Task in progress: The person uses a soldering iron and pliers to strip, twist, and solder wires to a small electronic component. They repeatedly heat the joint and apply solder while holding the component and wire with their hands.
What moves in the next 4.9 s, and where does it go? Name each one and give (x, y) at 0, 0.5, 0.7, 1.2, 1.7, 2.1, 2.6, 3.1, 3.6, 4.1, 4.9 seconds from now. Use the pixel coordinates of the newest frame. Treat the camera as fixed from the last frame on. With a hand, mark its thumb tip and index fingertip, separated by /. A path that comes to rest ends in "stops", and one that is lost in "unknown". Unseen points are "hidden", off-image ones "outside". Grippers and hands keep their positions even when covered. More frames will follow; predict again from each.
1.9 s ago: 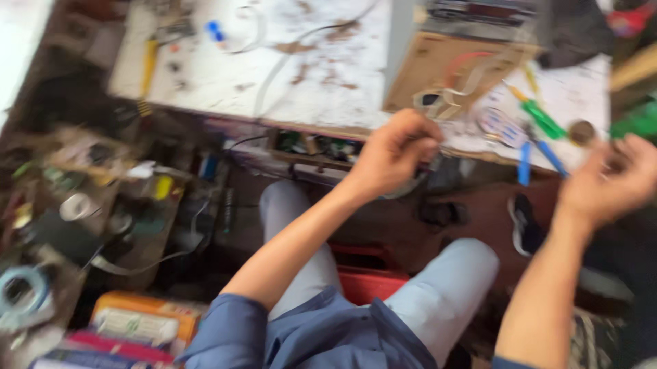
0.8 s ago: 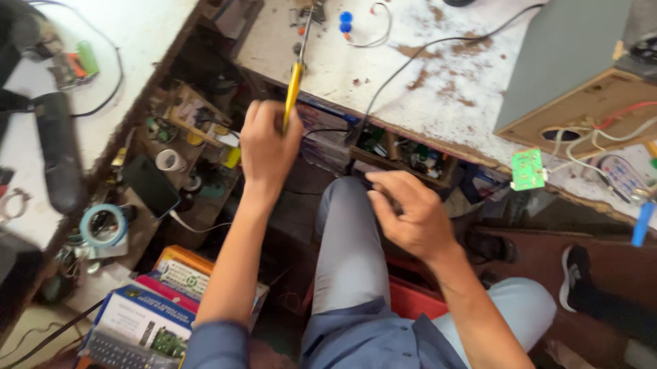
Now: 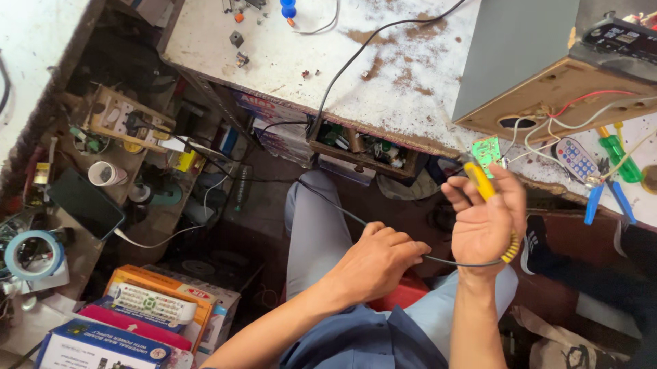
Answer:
yellow soldering iron: (478, 179) (471, 185) (468, 180) (466, 176) (463, 174) (457, 176) (488, 199) outside outside outside outside
left hand: (416, 264)/(427, 249) (404, 253)/(426, 240) (402, 250)/(423, 237) (402, 249)/(422, 236) (402, 250)/(420, 237) (400, 250)/(416, 236) (417, 275)/(423, 252) (524, 186)/(561, 154) (554, 161)/(586, 161) (549, 162)/(579, 163) (540, 161)/(576, 168)
right hand: (494, 202)/(495, 173) (455, 167)/(458, 161) (450, 159)/(453, 153) (448, 156)/(450, 150) (446, 154)/(448, 150) (440, 154)/(442, 151) (478, 178)/(483, 175) outside/(653, 310) (615, 311)/(640, 305) (613, 305)/(634, 300) (608, 305)/(631, 299)

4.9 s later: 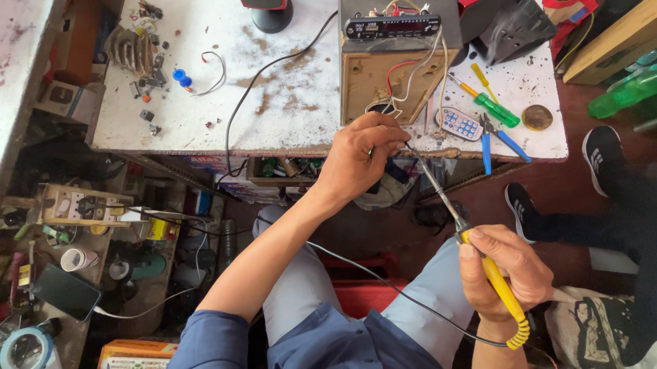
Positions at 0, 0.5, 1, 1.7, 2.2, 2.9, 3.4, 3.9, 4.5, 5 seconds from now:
left hand: (384, 141)/(406, 138) (386, 142)/(405, 137) (393, 142)/(402, 136) (410, 150)/(409, 149) stops

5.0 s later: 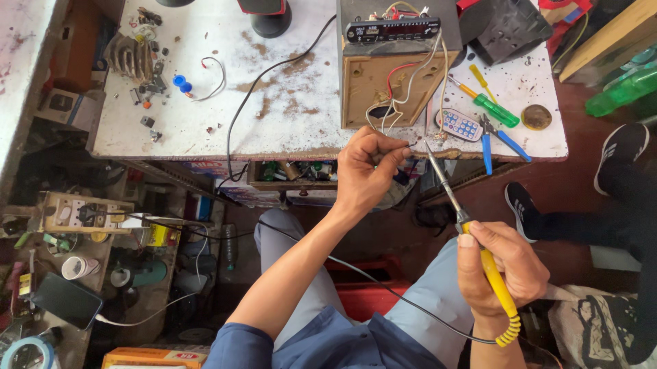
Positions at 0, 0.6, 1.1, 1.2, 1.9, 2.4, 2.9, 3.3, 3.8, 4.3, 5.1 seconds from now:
yellow soldering iron: (476, 240) (474, 239) (470, 240) (470, 240) (469, 241) (478, 246) (465, 247) (467, 244) (422, 256) (133, 258) (105, 128)
left hand: (405, 152)/(404, 150) (404, 152)/(404, 150) (402, 154)/(402, 151) (402, 154)/(402, 151) (399, 154)/(400, 151) (402, 153)/(401, 151) (403, 154)/(402, 151) (402, 153)/(401, 150) (390, 145)/(386, 132) (223, 231)/(226, 221) (112, 144)/(111, 149)
right hand: (466, 231)/(478, 224) (463, 231)/(474, 222) (463, 232)/(472, 223) (462, 231)/(472, 223) (461, 231)/(471, 223) (471, 235)/(481, 229) (459, 237)/(471, 228) (463, 234)/(474, 227) (432, 238)/(446, 228) (199, 233)/(191, 201) (477, 174)/(483, 167)

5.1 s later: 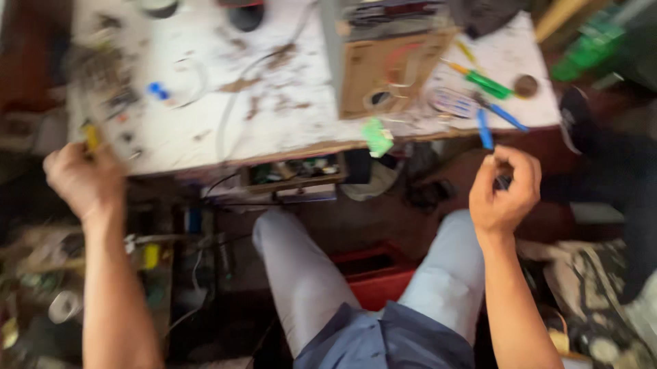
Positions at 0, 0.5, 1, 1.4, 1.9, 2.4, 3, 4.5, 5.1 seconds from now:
yellow soldering iron: (91, 136) (121, 126) stops
small green circuit board with wires: (377, 137) (377, 137) (378, 134) (380, 132) (382, 129) (381, 129) hidden hidden (395, 146)
blue-handled cutting pliers: (491, 115) (497, 125) (489, 178) (416, 181) (417, 179) (419, 179) (423, 179) (422, 185) (497, 135)
left hand: (97, 153)/(96, 159) (270, 166)/(269, 159) (418, 153)/(421, 143) (405, 143)/(412, 141) (406, 153)/(413, 149) (405, 154)/(411, 148) (402, 154)/(414, 152) (400, 159)/(410, 157) (399, 171)/(412, 151)
right hand: (491, 158)/(497, 151) (492, 151)/(518, 126) (520, 196)/(488, 164) (411, 184)/(408, 174) (411, 177)/(408, 166) (413, 178)/(409, 168) (416, 178)/(413, 169) (414, 182)/(412, 176) (495, 143)/(509, 121)

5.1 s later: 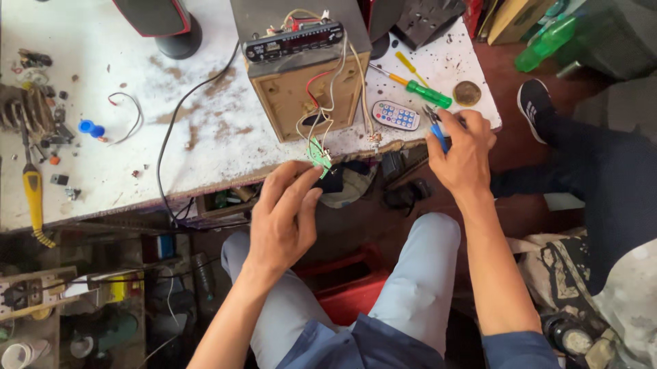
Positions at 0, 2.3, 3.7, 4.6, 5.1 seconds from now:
small green circuit board with wires: (319, 158) (305, 157) (312, 164) (298, 145) (296, 148)
blue-handled cutting pliers: (438, 126) (406, 118) stops
paper cup of tea: hidden outside hidden (486, 325) (449, 311)
left hand: (314, 188)/(320, 168) (267, 253)/(274, 238) (327, 153)/(329, 140) (344, 151)/(343, 149) (338, 152)/(338, 152)
right hand: (430, 137)/(440, 114) (438, 23)/(449, 10) (505, 360)/(495, 321) (491, 337)/(472, 292) (437, 323)/(453, 264)

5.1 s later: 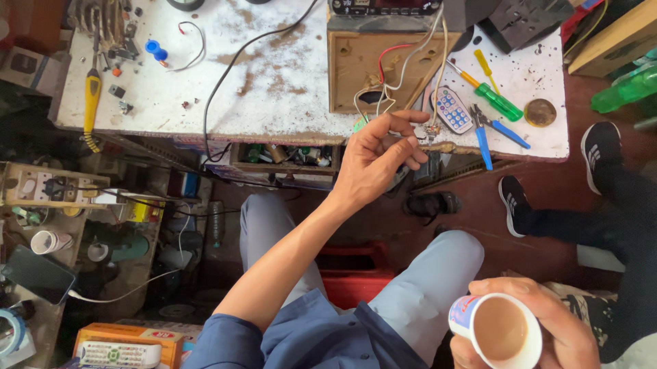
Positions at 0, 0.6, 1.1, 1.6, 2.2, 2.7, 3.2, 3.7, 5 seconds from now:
small green circuit board with wires: (360, 128) (371, 153) (363, 139) (363, 139) (363, 139) (363, 139) (363, 139) (363, 139) hidden
paper cup of tea: (496, 328) (514, 316) (643, 342) (637, 347) (520, 248) (439, 136) (425, 127) stops
round flux tin: (540, 113) (540, 113) (533, 107) (452, 151) (370, 196) (334, 204) (371, 197) (410, 188) (410, 159)
left hand: (411, 140)/(411, 140) (405, 142)/(409, 129) (536, 149)/(560, 114) (543, 133)/(570, 102) (379, 215)/(371, 180) (341, 219)/(329, 183) (374, 209)/(354, 165) (366, 169)/(351, 126) (382, 161)/(391, 153)
right hand: (465, 338)/(502, 286) (471, 316)/(518, 277) (574, 332)/(631, 312) (585, 311)/(598, 306) (493, 241)/(531, 227) (418, 139)/(449, 127) (416, 170)/(445, 150) (382, 200)/(418, 165) (378, 173)/(410, 141)

